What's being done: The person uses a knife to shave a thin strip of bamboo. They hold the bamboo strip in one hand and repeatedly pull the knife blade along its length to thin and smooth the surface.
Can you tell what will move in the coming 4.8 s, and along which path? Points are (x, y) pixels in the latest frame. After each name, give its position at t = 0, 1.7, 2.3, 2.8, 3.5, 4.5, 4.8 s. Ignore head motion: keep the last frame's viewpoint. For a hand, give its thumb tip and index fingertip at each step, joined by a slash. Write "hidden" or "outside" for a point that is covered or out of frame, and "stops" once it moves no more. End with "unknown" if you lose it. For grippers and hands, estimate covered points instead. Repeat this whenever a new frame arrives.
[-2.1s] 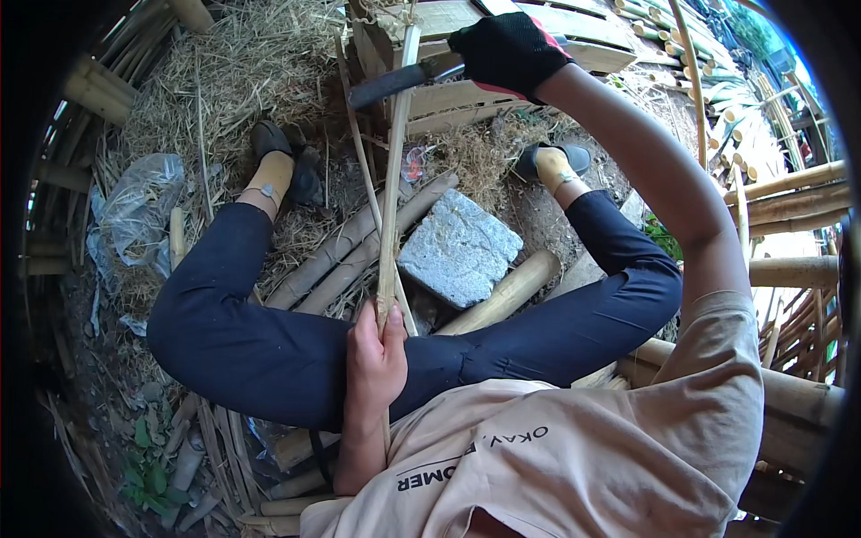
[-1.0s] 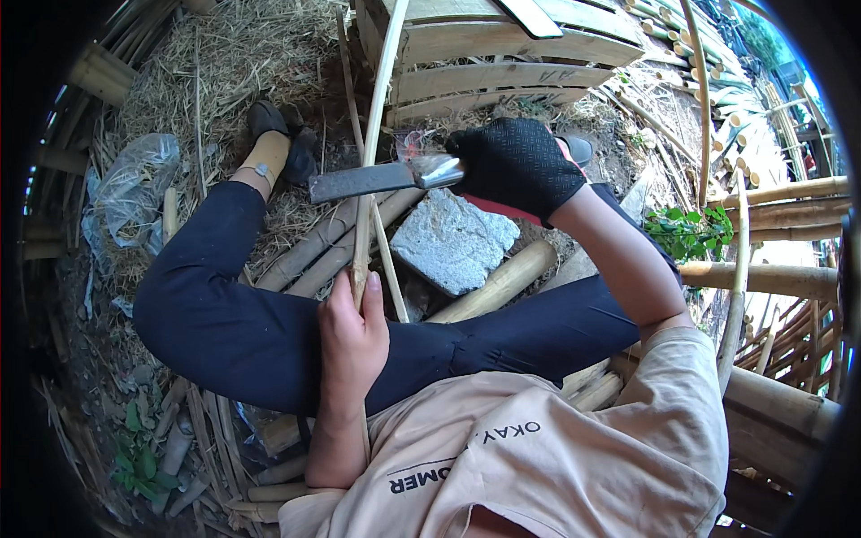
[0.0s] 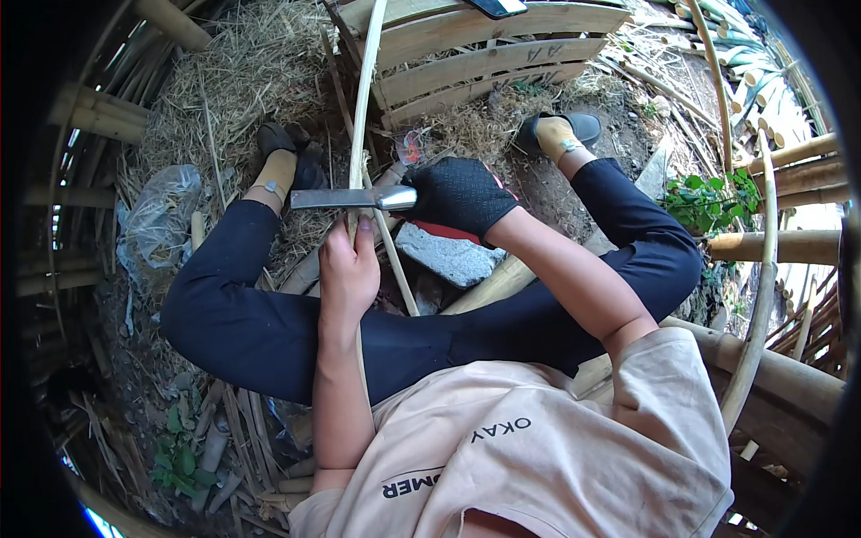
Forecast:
metal-handled knife: (375, 199) (423, 89) (401, 151) (445, 104) (418, 119) (401, 181) (397, 174)
long pale bamboo strip: (354, 215) (365, 211) stops
left hand: (365, 216)/(366, 218) (375, 222)/(370, 235) (377, 223)/(372, 231) (379, 225)/(372, 231) (379, 226)/(371, 231) (382, 224)/(383, 237) (378, 224)/(380, 235)
right hand: (406, 214)/(414, 201) (457, 98)/(458, 92) (437, 152)/(437, 145) (467, 114)/(463, 102) (446, 126)/(447, 118) (426, 191)/(430, 181) (426, 173)/(423, 165)

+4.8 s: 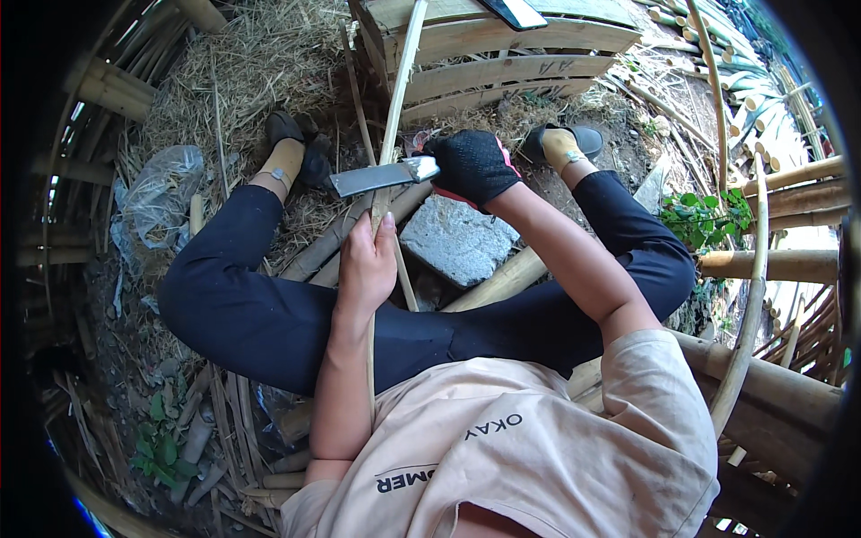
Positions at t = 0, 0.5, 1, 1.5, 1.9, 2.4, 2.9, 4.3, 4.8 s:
metal-handled knife: (408, 171) (475, 93) (415, 152) (429, 119) (422, 119) (404, 140) (386, 148) (394, 17) outside
long pale bamboo strip: (381, 206) (381, 216) (388, 211) (380, 206) (373, 213) (372, 218) (362, 221) (349, 213) (389, 217)
left hand: (389, 216)/(388, 229) (390, 228)/(387, 244) (397, 219)/(392, 236) (388, 213)/(384, 230) (380, 222)/(379, 237) (380, 225)/(384, 245) (369, 227)/(378, 248) (371, 260)/(386, 275) (381, 281)/(394, 295)
right hand: (437, 172)/(434, 164) (482, 114)/(482, 106) (443, 159)/(442, 152) (450, 131)/(449, 117) (444, 132)/(445, 124) (438, 136)/(435, 129) (426, 129)/(427, 124) (460, 19)/(464, 13) (498, 2)/(503, 4)

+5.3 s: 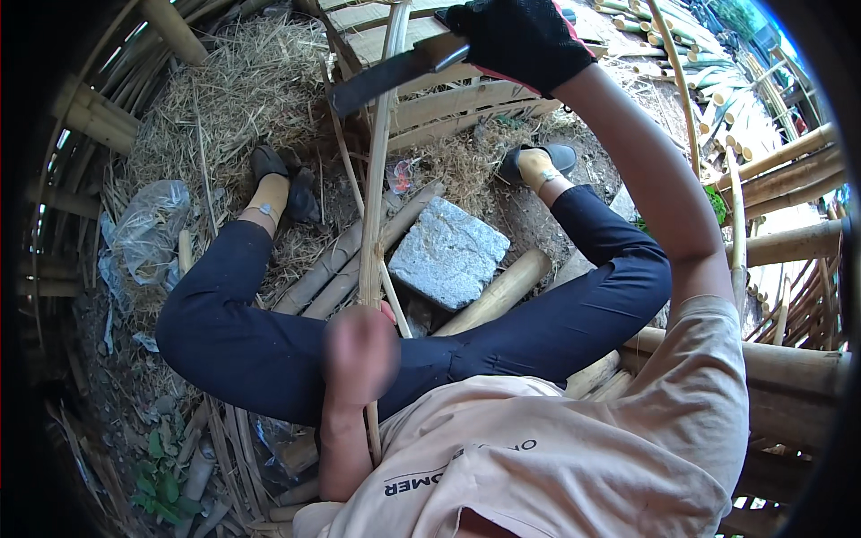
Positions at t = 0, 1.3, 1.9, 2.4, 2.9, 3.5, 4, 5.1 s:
metal-handled knife: (420, 59) (494, 155) (431, 206) (432, 188) (416, 211) (411, 198) (432, 144) (422, 140)
left hand: (375, 308)/(390, 322) (384, 305)/(396, 318) (383, 262)/(380, 269) (395, 264)/(383, 272) (398, 265)/(386, 271) (397, 268)/(382, 273) (398, 266)/(385, 272) (388, 261)/(383, 271)
right hand: (471, 37)/(472, 30) (492, 171)/(502, 156) (446, 219)/(459, 204) (439, 212)/(455, 200) (433, 228)/(438, 213) (436, 208)/(437, 203) (458, 155)/(457, 147) (453, 148)/(449, 144)

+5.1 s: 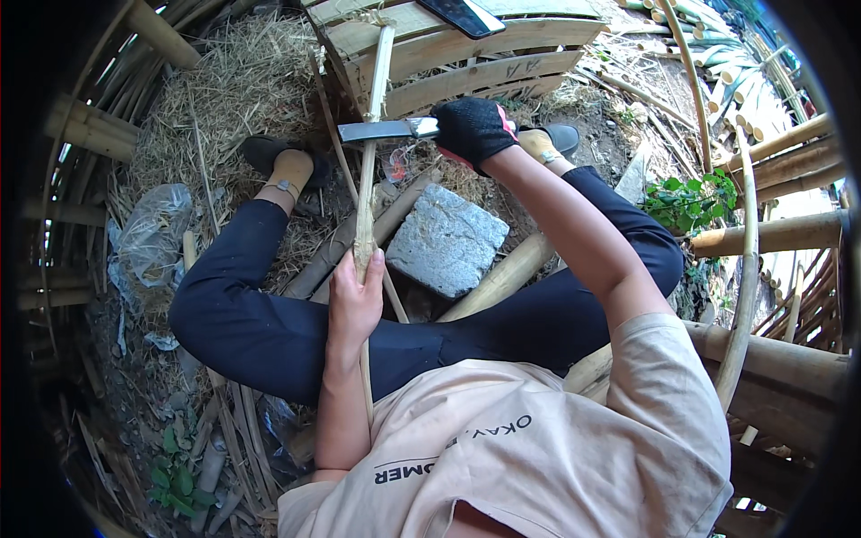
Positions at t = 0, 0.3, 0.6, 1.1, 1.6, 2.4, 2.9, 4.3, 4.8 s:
metal-handled knife: (409, 128) (398, 114) (402, 115) (399, 120) (393, 132) (398, 136) (416, 89) (458, 90) (415, 182)
long pale bamboo strip: (363, 237) (357, 239) (359, 239) (364, 245) (365, 247) (357, 254) (372, 252) (381, 249) (381, 251)
left hand: (377, 254)/(374, 263) (368, 255)/(368, 269) (369, 254)/(369, 267) (375, 259)/(376, 268) (377, 264)/(378, 276) (371, 302)/(374, 314) (385, 312)/(387, 325) (390, 310)/(392, 323) (391, 301)/(391, 311)
right hand: (441, 135)/(438, 130) (425, 127)/(426, 124) (428, 125)/(431, 123) (425, 131)/(428, 127) (428, 120)/(430, 117) (436, 134)/(434, 125) (452, 106)/(453, 100) (495, 95)/(491, 86) (453, 183)/(450, 178)

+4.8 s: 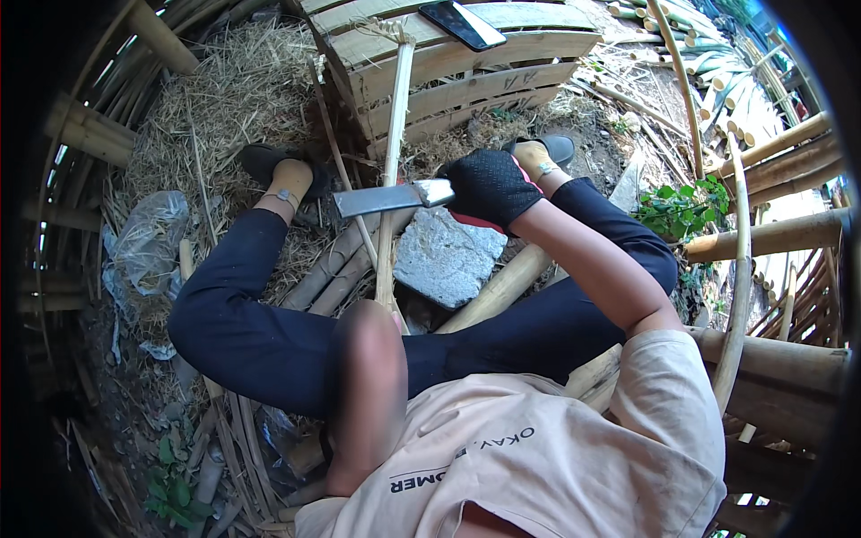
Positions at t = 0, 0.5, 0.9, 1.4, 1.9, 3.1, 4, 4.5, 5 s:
metal-handled knife: (417, 194) (404, 186) (437, 121) (464, 111) (403, 168) (418, 168) (418, 186) (426, 151) (430, 155)
long pale bamboo strip: (385, 262) (370, 271) (387, 284) (401, 305) (360, 250) (381, 240) stops
left hand: (395, 313)/(394, 323) (380, 309)/(380, 317) (395, 325)/(394, 336) (407, 342)/(401, 354) (369, 274)/(371, 287) (383, 245)/(377, 256) (388, 251)/(379, 261) stops
right hand: (454, 196)/(451, 190) (445, 184)/(442, 180) (467, 142)/(463, 135) (494, 125)/(493, 120) (427, 186)/(428, 169) (426, 184)/(432, 170) (440, 200)/(438, 185) (450, 145)/(451, 137) (452, 155)/(448, 146)

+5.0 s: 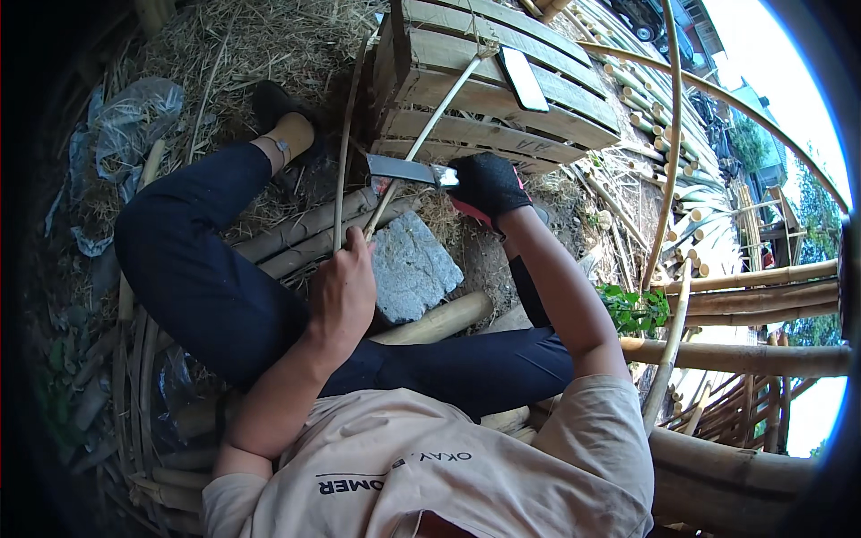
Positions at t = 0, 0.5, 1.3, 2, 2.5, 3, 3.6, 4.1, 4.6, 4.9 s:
metal-handled knife: (435, 175) (445, 161) (437, 142) (455, 111) (460, 98) (413, 151) (393, 174) (390, 167) (398, 172) (398, 173)
long pale bamboo strip: (367, 233) (367, 232) (361, 229) (357, 238) (353, 243) (347, 234) (483, 306) (483, 306) (483, 306) hidden
left hand: (370, 244)/(356, 246) (371, 245)/(355, 243) (366, 246)/(351, 246) (364, 245)/(349, 253) (361, 248)/(350, 258) (348, 246)/(341, 259) (412, 123)/(387, 98) (531, 54)/(509, 42) (528, 55)/(502, 47) (530, 53)/(501, 47)
right hand: (455, 183)/(453, 174) (446, 180)/(456, 175) (463, 152)/(467, 148) (467, 130)/(472, 129) (465, 124)/(475, 122) (422, 179)/(433, 172) (416, 199)/(416, 197) stops

